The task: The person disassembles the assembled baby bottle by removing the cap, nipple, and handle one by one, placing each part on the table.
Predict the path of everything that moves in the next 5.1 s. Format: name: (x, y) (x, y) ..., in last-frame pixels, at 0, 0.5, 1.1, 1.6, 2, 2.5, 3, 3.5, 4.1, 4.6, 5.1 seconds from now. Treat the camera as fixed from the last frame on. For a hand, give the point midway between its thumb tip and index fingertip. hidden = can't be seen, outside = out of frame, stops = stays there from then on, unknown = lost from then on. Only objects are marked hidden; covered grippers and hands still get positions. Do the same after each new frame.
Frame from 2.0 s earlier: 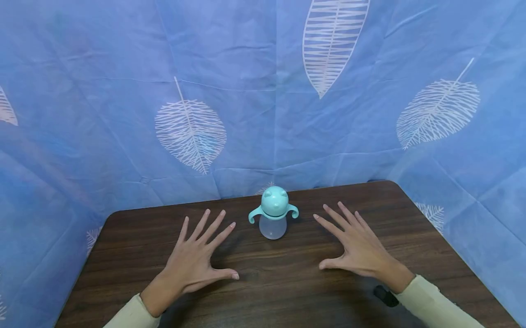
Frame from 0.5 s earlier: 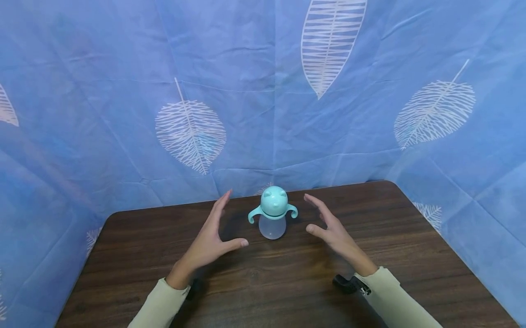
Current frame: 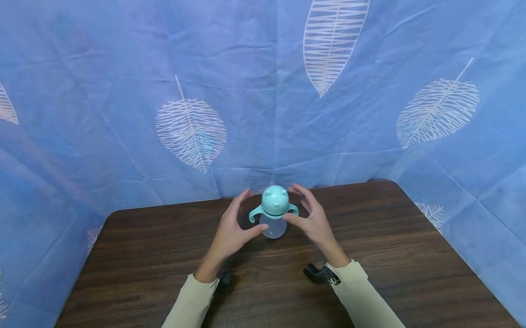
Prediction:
left hand: (264, 206) (274, 203) (275, 202) (279, 204) stops
right hand: (294, 198) (287, 191) (285, 192) (281, 195) (280, 194) (280, 194) (279, 194) stops

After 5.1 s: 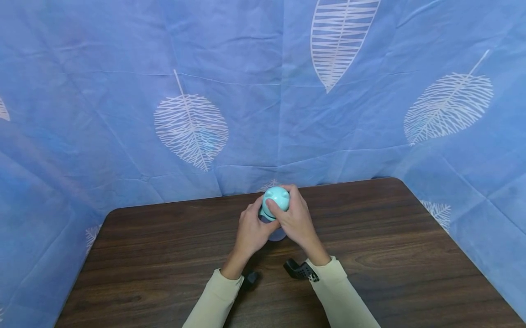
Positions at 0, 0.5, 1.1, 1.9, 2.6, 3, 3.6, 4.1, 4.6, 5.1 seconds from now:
right hand: (279, 193) (274, 191) (276, 193) (275, 193) (275, 192) (275, 192) (284, 202) stops

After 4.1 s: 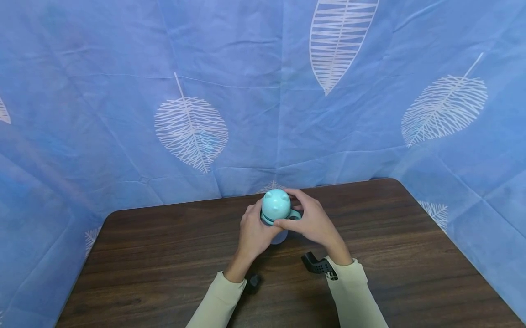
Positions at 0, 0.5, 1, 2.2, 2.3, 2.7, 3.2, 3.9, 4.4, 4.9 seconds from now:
mint green bottle cap: (276, 203) (276, 203) (276, 203) (277, 202) (276, 202) (277, 201) (279, 200) (288, 195) (288, 194) (293, 191)
right hand: (284, 205) (285, 205) (285, 205) (285, 204) (285, 204) (285, 204) (287, 202) (297, 198) (297, 198) (302, 195)

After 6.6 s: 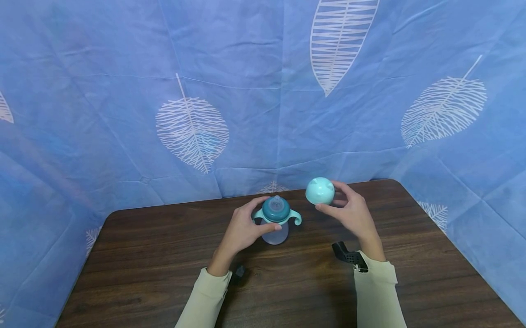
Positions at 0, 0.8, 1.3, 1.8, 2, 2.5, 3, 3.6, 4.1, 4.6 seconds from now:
mint green bottle cap: (320, 191) (322, 196) (323, 200) (322, 204) (321, 206) (322, 208) stops
right hand: (329, 192) (332, 197) (331, 202) (331, 206) (331, 208) (332, 210) (331, 211) stops

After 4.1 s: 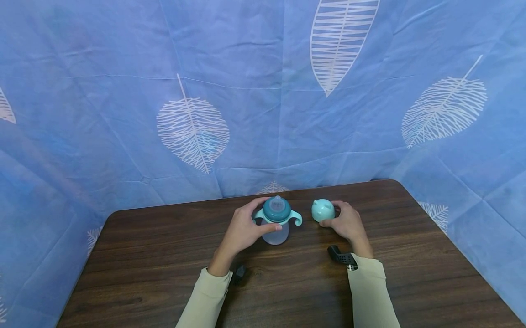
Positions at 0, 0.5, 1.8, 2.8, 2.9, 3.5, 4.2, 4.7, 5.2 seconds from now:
right hand: (332, 213) (333, 214) (332, 216) (324, 198) (320, 198) (297, 207) (284, 210) stops

